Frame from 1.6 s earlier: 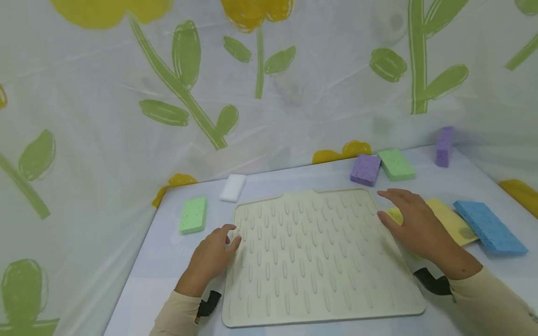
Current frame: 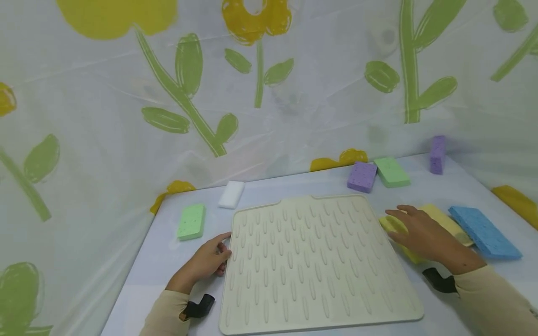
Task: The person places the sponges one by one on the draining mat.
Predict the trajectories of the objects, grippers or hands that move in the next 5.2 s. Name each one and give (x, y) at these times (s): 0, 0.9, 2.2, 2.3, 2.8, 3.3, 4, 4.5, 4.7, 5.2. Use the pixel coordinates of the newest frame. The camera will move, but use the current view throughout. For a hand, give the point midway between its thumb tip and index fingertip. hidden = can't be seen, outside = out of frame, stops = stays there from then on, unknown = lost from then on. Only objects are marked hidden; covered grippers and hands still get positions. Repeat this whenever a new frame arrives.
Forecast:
lemon-yellow textured sponge: (407, 237) (406, 236) (395, 229) (393, 229) (375, 228) (363, 223) (354, 217) stops
right hand: (387, 225) (389, 230) (383, 221) (380, 222) (364, 221) (354, 217) (345, 211) stops

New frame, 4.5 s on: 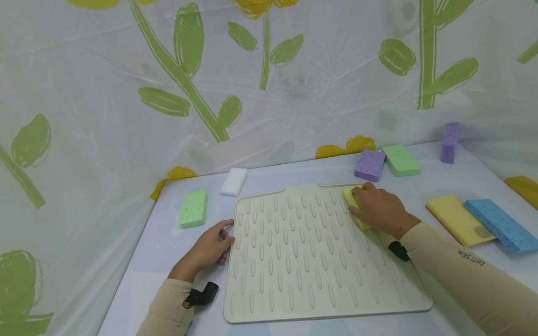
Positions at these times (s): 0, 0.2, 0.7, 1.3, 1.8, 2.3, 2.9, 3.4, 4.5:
right hand: (351, 201) (351, 201) (351, 204) (351, 205) (351, 204) (353, 200) (366, 209) (361, 219) (388, 212)

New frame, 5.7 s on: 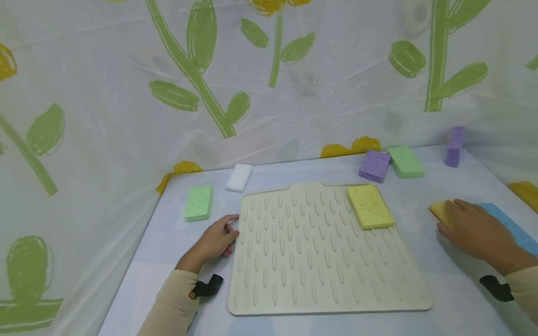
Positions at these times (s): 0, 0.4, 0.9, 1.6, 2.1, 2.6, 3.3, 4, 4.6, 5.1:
orange-yellow sponge with gray spot: (461, 222) (459, 222) (460, 222) (455, 219) (441, 217) (427, 213) (410, 210) (402, 205) (392, 208) (381, 210)
right hand: (447, 216) (448, 218) (447, 218) (446, 218) (431, 216) (416, 211) (398, 202) (393, 196) (384, 202) (376, 207)

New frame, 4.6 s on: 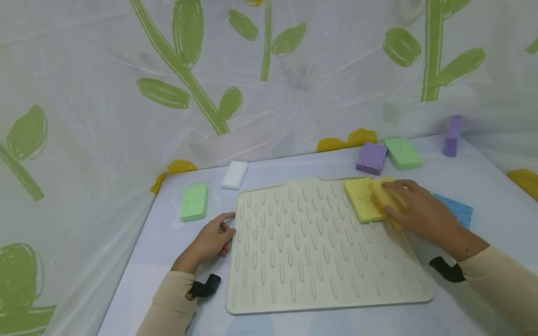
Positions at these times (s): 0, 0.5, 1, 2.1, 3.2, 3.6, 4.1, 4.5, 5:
orange-yellow sponge with gray spot: (389, 202) (378, 204) (364, 200) (336, 202) stops
right hand: (382, 196) (374, 201) (358, 200) (327, 197) (322, 202) (322, 203) (326, 196) (338, 197) (348, 201)

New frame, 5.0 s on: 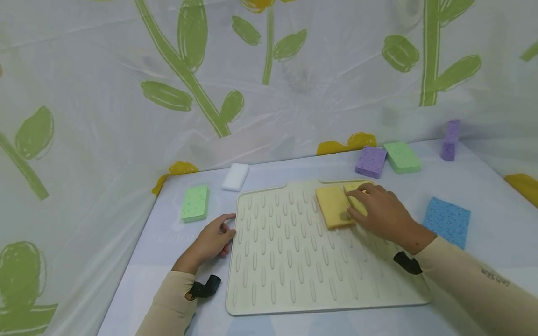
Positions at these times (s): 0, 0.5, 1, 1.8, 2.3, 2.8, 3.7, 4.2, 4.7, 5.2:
blue sponge: (446, 224) (446, 224) (446, 224) (446, 224) (446, 224) (442, 223) (438, 218) (436, 218) (437, 218) (431, 215)
right hand: (347, 203) (363, 200) (388, 197) (418, 201) (425, 211) (418, 209) (418, 205) (416, 205) (418, 204) (411, 200)

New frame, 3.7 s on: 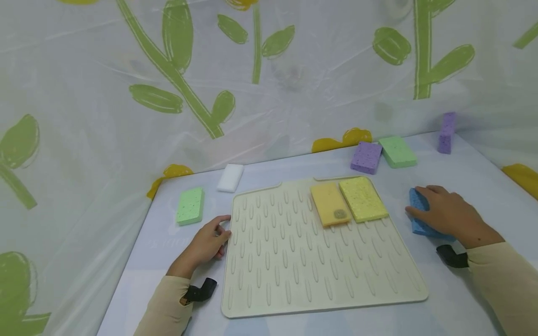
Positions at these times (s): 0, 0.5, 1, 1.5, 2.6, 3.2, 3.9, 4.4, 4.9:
blue sponge: (434, 214) (432, 213) (432, 213) (426, 211) (398, 221) (389, 232) (385, 246) stops
right hand: (415, 200) (412, 200) (414, 199) (407, 195) (378, 206) (368, 217) (364, 230) (363, 232) (363, 234)

